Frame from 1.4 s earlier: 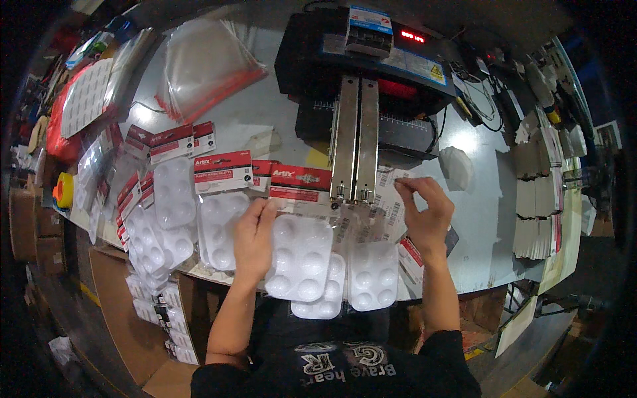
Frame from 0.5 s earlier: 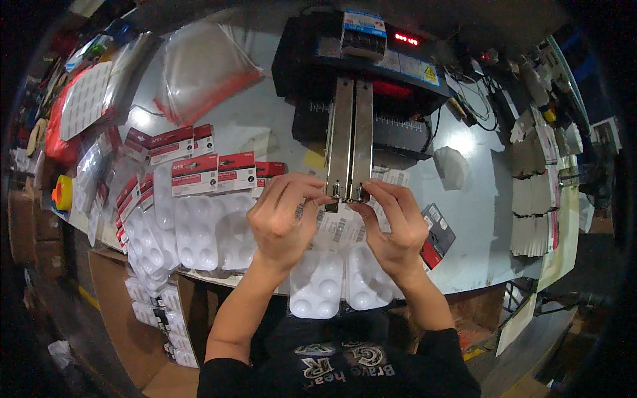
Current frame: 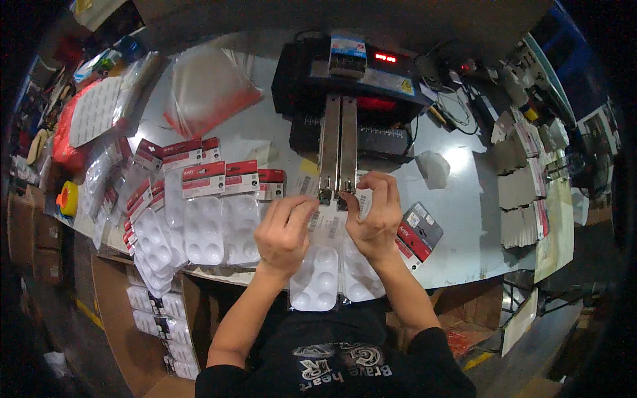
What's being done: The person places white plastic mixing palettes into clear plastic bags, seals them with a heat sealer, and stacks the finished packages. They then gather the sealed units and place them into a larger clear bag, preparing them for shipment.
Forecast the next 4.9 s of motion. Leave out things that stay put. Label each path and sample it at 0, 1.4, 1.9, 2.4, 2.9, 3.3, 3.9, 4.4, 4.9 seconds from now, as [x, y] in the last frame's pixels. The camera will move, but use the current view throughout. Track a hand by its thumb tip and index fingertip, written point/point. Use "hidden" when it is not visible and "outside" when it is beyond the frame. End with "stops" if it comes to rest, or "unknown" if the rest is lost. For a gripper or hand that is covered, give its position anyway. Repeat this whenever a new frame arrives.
strip of staples: hidden hidden [353, 70] [365, 88] [360, 239] [348, 223] [361, 219] [353, 223] [338, 271]
strip of staples: hidden hidden hidden hidden [283, 121] [260, 225] [345, 257] [341, 274] [327, 266]
metal staple magazine rail: [343, 202] [333, 220] stops
left hand: [306, 213]/[311, 203] [277, 239]/[275, 232] [282, 231]/[282, 223] [333, 77]/[316, 82] [289, 139]/[286, 153] [262, 245]/[258, 255] [336, 280]/[329, 274] [336, 295]/[328, 282] [316, 287]/[313, 305]
right hand: [354, 193]/[366, 183] [346, 72]/[346, 63] [360, 79]/[358, 68] [384, 102]/[385, 91] [372, 262]/[371, 244] [360, 247]/[357, 234] [372, 241]/[370, 227] [366, 248]/[362, 235] [339, 289]/[343, 275]

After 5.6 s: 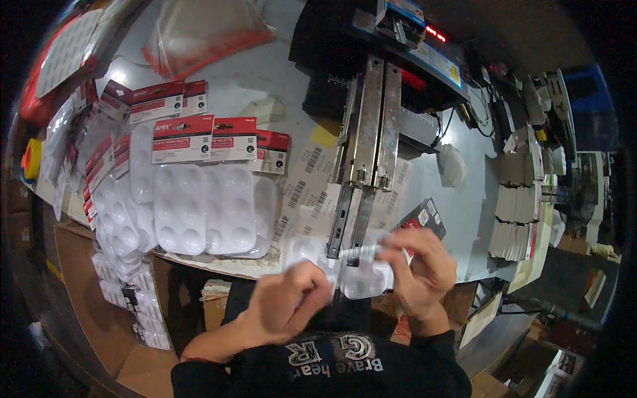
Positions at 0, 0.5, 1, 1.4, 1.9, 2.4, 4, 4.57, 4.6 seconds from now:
white palette in clear bag: [309, 255] [309, 255] [309, 255] [309, 255] [309, 255] [335, 268] [358, 291] stops
red Artix header card: [423, 221] [423, 221] [423, 221] [423, 221] [423, 221] [411, 229] [414, 232] [384, 247] [383, 248]
strip of staples: [364, 251] [354, 215] hidden hidden hidden hidden hidden hidden hidden
metal staple magazine rail: [339, 223] [337, 225] [342, 196] [342, 184] hidden hidden hidden hidden hidden
metal staple magazine rail: [360, 227] [360, 227] [360, 226] [365, 210] hidden hidden hidden hidden hidden
left hand: [330, 291]/[322, 287] [332, 264]/[311, 261] [326, 206]/[317, 212] [317, 185]/[315, 182] [296, 239]/[271, 234] [293, 231]/[275, 227] [329, 261]/[333, 253] [337, 260]/[338, 256] [336, 260]/[337, 257]
right hand: [382, 248]/[389, 234] [351, 235]/[353, 208] [338, 274]/[350, 264] [355, 233]/[380, 228] [420, 210]/[426, 207] [391, 246]/[434, 207] [393, 251]/[425, 219] [373, 261]/[378, 244] [370, 262]/[376, 246]

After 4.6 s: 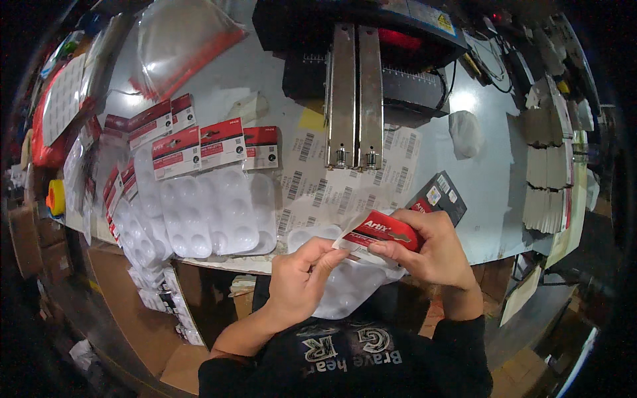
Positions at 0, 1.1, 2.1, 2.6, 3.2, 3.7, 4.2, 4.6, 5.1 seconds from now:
white palette in clear bag: [345, 287] [334, 226] [200, 226] stops
white palette in clear bag: [379, 251] [379, 251] [379, 251] [370, 249] [342, 284] [326, 270] [332, 224] [189, 225] [170, 205]
white palette in clear bag: [304, 237] [304, 237] [304, 237] [304, 237] [304, 237] [304, 237] [304, 237] [304, 237] [325, 275]
red Artix header card: [380, 237] [311, 149] [181, 156] [181, 156] [181, 156] [181, 156] [181, 156] hidden hidden
red Artix header card: [438, 201] [438, 201] [434, 204] [468, 209] [364, 238] [337, 205] [316, 149] [175, 158] [153, 147]
red Artix header card: hidden hidden hidden [444, 208] [444, 208] [444, 208] [444, 208] [444, 208] [423, 219]
left hand: [339, 250]/[342, 246] [291, 167]/[297, 180] [180, 185]/[155, 180] [338, 229]/[328, 229] [333, 252]/[332, 248] [295, 226]/[297, 234] [297, 168]/[299, 179] [150, 185]/[148, 176] [359, 215]/[332, 197]
right hand: [372, 252]/[381, 232] [374, 179]/[367, 184] [421, 223]/[443, 196] [457, 223]/[464, 200] [363, 251]/[367, 227] [377, 238]/[372, 238] [376, 180]/[369, 184] [444, 209]/[464, 185] [418, 220]/[443, 186]

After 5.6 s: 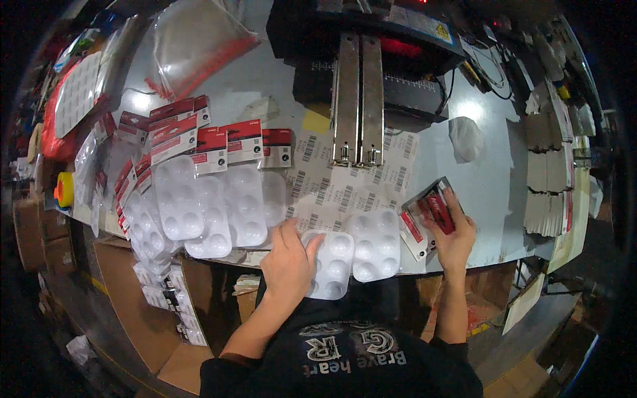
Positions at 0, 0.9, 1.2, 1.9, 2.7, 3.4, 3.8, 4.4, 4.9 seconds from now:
white palette in clear bag: [330, 265] [334, 281] [338, 281] [335, 249] [336, 221] [225, 208] stops
white palette in clear bag: [376, 245] [376, 245] [376, 245] [376, 245] [376, 245] [376, 245] [356, 268] [342, 275] [347, 276]
red Artix header card: [434, 209] [351, 226] [361, 226] [336, 184] [319, 149] [195, 152] stops
left hand: [319, 241]/[296, 225] [329, 245]/[333, 244] [333, 243]/[334, 246] [298, 195]/[306, 204] [305, 167]/[309, 174] [357, 217]/[345, 210] [333, 229]/[340, 221] [334, 233]/[343, 230] [340, 232]/[348, 228]
right hand: [425, 221]/[444, 194] [352, 242]/[356, 222] [356, 241]/[359, 219] [373, 207]/[369, 217] [376, 179]/[366, 182] [411, 226]/[446, 187] [420, 220]/[441, 182] [417, 210]/[451, 165] [438, 193]/[453, 166]

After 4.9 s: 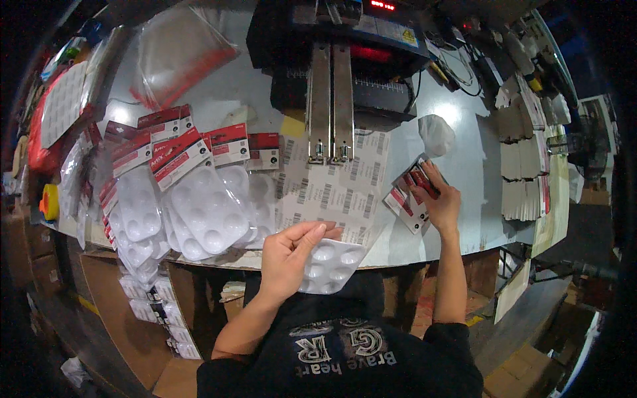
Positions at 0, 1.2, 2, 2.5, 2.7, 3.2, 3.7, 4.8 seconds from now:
white palette in clear bag: [329, 266] [324, 250] [306, 235] [193, 200] [189, 188] [223, 243] hidden hidden
red Artix header card: [415, 186] [334, 185] [297, 172] [170, 151] [161, 143] [152, 203] hidden hidden
stack of packaged palettes: hidden hidden hidden [211, 181] [214, 165] [253, 182] [296, 213] [201, 131]
left hand: [320, 227]/[328, 224] [287, 217]/[291, 223] [309, 214]/[279, 189] [208, 197]/[180, 177] [213, 185]/[199, 172] [248, 247]/[185, 193] [300, 264]/[238, 199] [160, 115]/[181, 123]
right hand: [413, 188]/[425, 162] [362, 225]/[357, 227] [342, 193]/[336, 198] [230, 172]/[255, 166] [217, 184]/[230, 163] [274, 248]/[269, 190] [291, 259]/[280, 208] [194, 132]/[205, 119]

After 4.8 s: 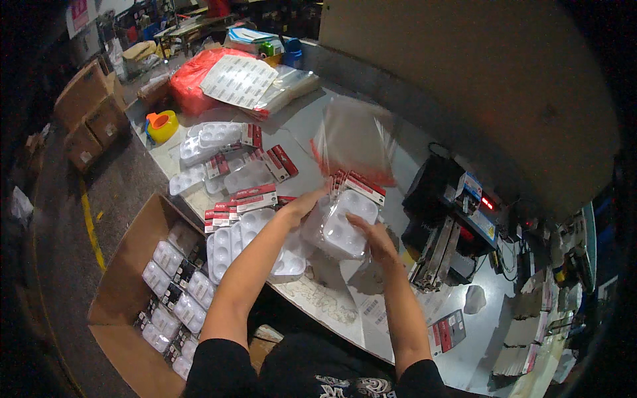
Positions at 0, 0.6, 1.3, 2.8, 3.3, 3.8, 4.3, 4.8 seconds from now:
stack of packaged palettes: [346, 217] [371, 258] [324, 253] [367, 285] [314, 318] [317, 326] [182, 312] [177, 334]
left hand: [331, 184]/[328, 197] [347, 306]/[344, 219] [326, 293]/[293, 244] [337, 324]/[341, 268] [323, 327]/[330, 311] [318, 329]/[329, 313] [196, 319]/[204, 299] [179, 357]/[185, 343]
right hand: [350, 216]/[352, 211] [358, 306]/[380, 252] [328, 299]/[324, 265] [347, 332]/[347, 304] [355, 342]/[366, 321] [357, 347]/[368, 330] [263, 320]/[263, 308] [231, 286]/[235, 284]

